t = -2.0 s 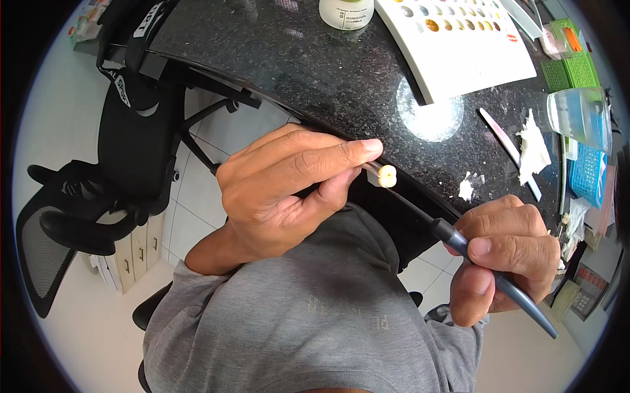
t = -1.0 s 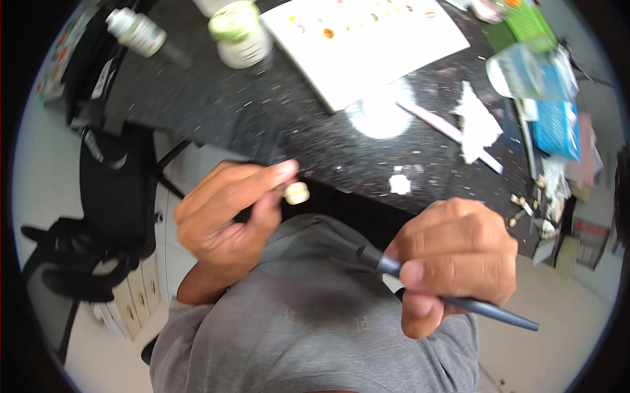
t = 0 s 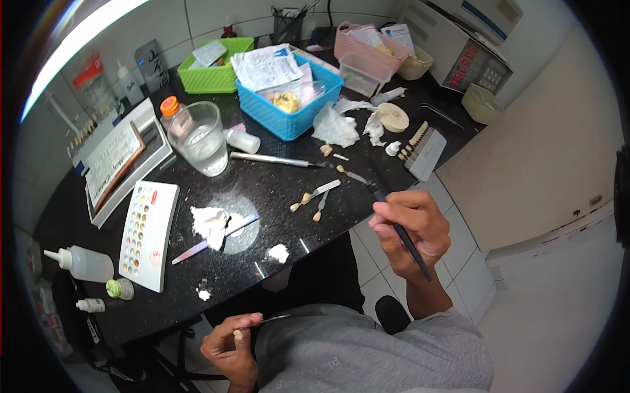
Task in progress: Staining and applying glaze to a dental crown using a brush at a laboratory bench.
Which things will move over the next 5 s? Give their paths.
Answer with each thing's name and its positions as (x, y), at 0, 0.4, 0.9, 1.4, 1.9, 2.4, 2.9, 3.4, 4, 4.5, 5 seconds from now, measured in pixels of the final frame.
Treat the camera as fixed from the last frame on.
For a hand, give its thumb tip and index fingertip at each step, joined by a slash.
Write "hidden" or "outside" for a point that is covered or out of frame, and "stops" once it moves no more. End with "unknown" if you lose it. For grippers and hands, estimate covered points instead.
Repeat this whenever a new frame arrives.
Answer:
dental crown clamped in metal forceps: (239, 334) (287, 312) (283, 295) (260, 292) (275, 295) (270, 324) (202, 378) (178, 380) (180, 378) (181, 377) (158, 364)
dark-handled fine brush: (397, 226) (470, 192) (471, 116) (438, 136) (436, 133) (450, 177) hidden hidden hidden hidden hidden
bunch of tooth shade tabs: hidden hidden hidden hidden hidden hidden hidden hidden (96, 118) (80, 99) (117, 177)
left hand: (240, 324)/(246, 320) (296, 304)/(301, 299) (297, 286)/(293, 285) (275, 283)/(273, 286) (289, 278)/(289, 283) (277, 319)/(282, 315) (209, 366)/(202, 368) (182, 367)/(176, 369) (182, 365)/(179, 366) (181, 366)/(181, 365) (161, 366)/(169, 363)
right hand: (372, 225)/(378, 208) (462, 174)/(467, 167) (470, 121)/(472, 111) (454, 141)/(452, 136) (447, 138)/(445, 132) (448, 111)/(450, 116) (88, 160)/(90, 155) (89, 113)/(91, 113) (88, 117)/(94, 120) (74, 93)/(77, 97) unknown

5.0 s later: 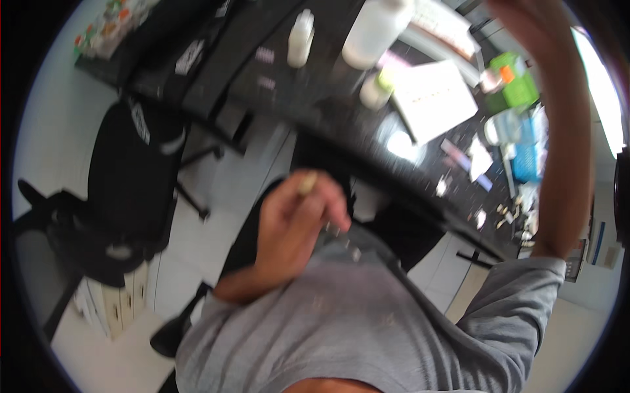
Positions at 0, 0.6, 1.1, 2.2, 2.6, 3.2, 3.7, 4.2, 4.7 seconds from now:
dental crown clamped in metal forceps: (308, 183) (375, 222) (386, 222) (411, 237) (411, 243) (411, 245) (410, 246) (403, 235) (414, 212)
bunch of tooth shade tabs: (424, 34) (399, 241) (397, 244) (424, 253) (424, 253) (424, 253) (495, 264) (499, 188) (499, 188)
left hand: (316, 191)/(332, 196) (378, 236)/(387, 238) (402, 242)/(395, 243) (412, 248)/(414, 252) (414, 251)/(416, 253) (414, 252)/(415, 253) (418, 253)/(415, 256) (410, 242)/(413, 242) (424, 217)/(421, 217)

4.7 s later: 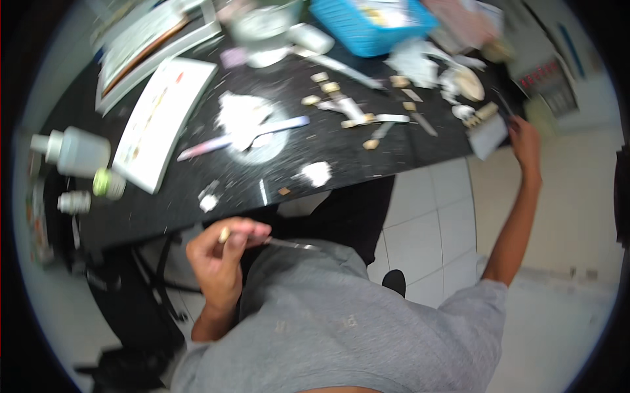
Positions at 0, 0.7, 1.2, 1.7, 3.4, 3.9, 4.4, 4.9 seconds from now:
dental crown clamped in metal forceps: (225, 234) (166, 242) (167, 260) (177, 266) (176, 264) (173, 262) (165, 237) (168, 236)
dark-handled fine brush: (509, 111) (515, 130) (131, 87) (121, 99) (126, 107) (110, 117) (174, 253) (177, 260)
left hand: (238, 231)/(252, 224) (171, 240)/(185, 230) (167, 252)/(177, 243) (181, 256)/(177, 244) (178, 255)/(177, 243) (175, 254)/(174, 243) (163, 239)/(172, 229) (167, 240)/(170, 226)
right hand: (511, 129)/(511, 119) (519, 143)/(513, 79) (128, 116)/(136, 109) (128, 123)/(130, 124) (138, 123)/(131, 128) (115, 129)/(120, 121) (177, 261)/(165, 234) (175, 264)/(171, 244)

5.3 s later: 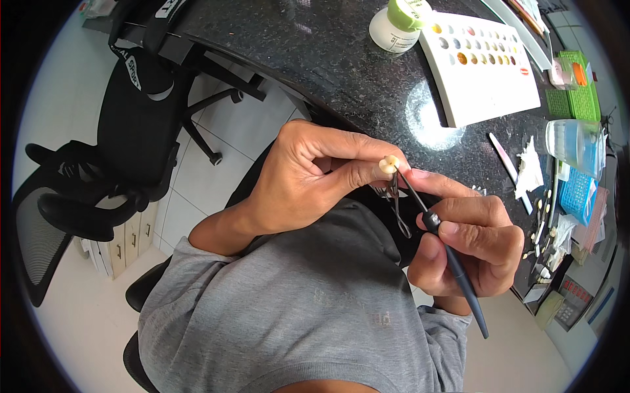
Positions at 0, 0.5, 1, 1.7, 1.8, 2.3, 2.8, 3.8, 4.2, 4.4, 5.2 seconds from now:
dental crown clamped in metal forceps: (389, 165) (388, 165) (388, 168) (388, 169) (388, 164) (378, 183) (376, 207) (379, 209) (381, 210) (382, 209) (420, 182)
dark-handled fine brush: (446, 248) (447, 246) (449, 248) (437, 252) (437, 246) (599, 155) (539, 121) (530, 121) (536, 119) (531, 119) (563, 213)
left hand: (390, 170)/(400, 161) (387, 170)/(404, 161) (386, 175)/(404, 161) (386, 175)/(404, 164) (386, 172)/(403, 162) (387, 185)/(402, 180) (382, 199)/(405, 185) (384, 199)/(410, 184) (384, 202)/(411, 184) (385, 201)/(412, 183) (385, 179)/(398, 169)
right hand: (403, 230)/(449, 224) (417, 234)/(456, 224) (421, 238)/(458, 225) (411, 243)/(447, 229) (411, 243)/(446, 228) (577, 120)/(575, 101) (497, 85)/(511, 82) (483, 89)/(499, 75) (489, 89)/(504, 76) (489, 83)/(502, 69) (569, 211)/(564, 177)

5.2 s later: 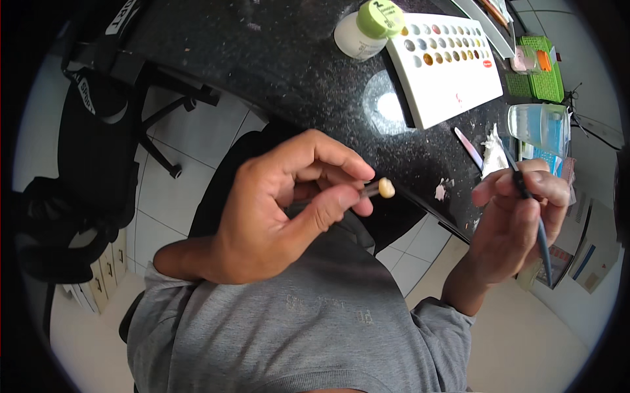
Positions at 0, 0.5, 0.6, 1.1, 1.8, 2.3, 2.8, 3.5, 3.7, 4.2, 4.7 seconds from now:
dental crown clamped in metal forceps: (385, 188) (394, 192) (398, 190) (391, 191) stops
dark-handled fine brush: (527, 201) (487, 231) (485, 230) (453, 249) (443, 243) stops
right hand: (532, 201)/(527, 168) (475, 224)/(487, 208) (473, 224)/(484, 209) (436, 254)/(461, 229) (422, 251)/(448, 228) (422, 253)/(450, 226) (425, 249)/(449, 224) (420, 255)/(448, 228) (422, 250)/(449, 229) (417, 232)/(446, 225) (424, 246)/(451, 225)

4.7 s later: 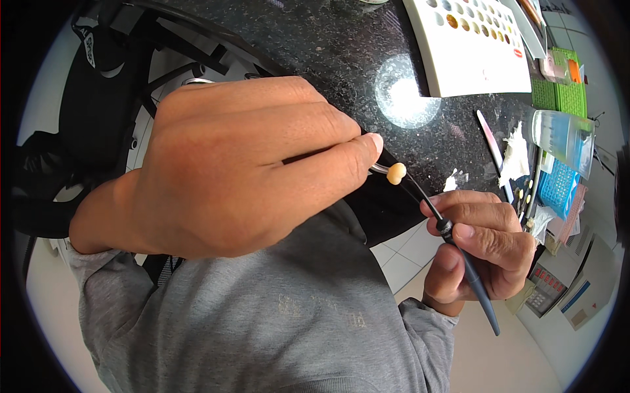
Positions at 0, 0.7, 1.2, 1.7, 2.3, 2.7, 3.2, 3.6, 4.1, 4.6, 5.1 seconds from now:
dental crown clamped in metal forceps: (396, 174) (395, 170) (395, 170) (394, 169) (393, 169) (391, 171) (392, 173) (392, 174) (395, 171) (395, 160) (327, 183)
dark-handled fine brush: (458, 250) (452, 255) (451, 254) (449, 256) (450, 257) (456, 255) (453, 254) (452, 256) (450, 259) (464, 261) (599, 145)
left hand: (348, 168)/(362, 139) (342, 159)/(354, 138) (338, 158)/(353, 142) unknown
right hand: (430, 251)/(467, 230) (427, 256)/(462, 230) (427, 254)/(461, 232) (429, 250)/(460, 231) (431, 247)/(454, 232) (437, 251)/(465, 232) (429, 254)/(460, 232) unknown

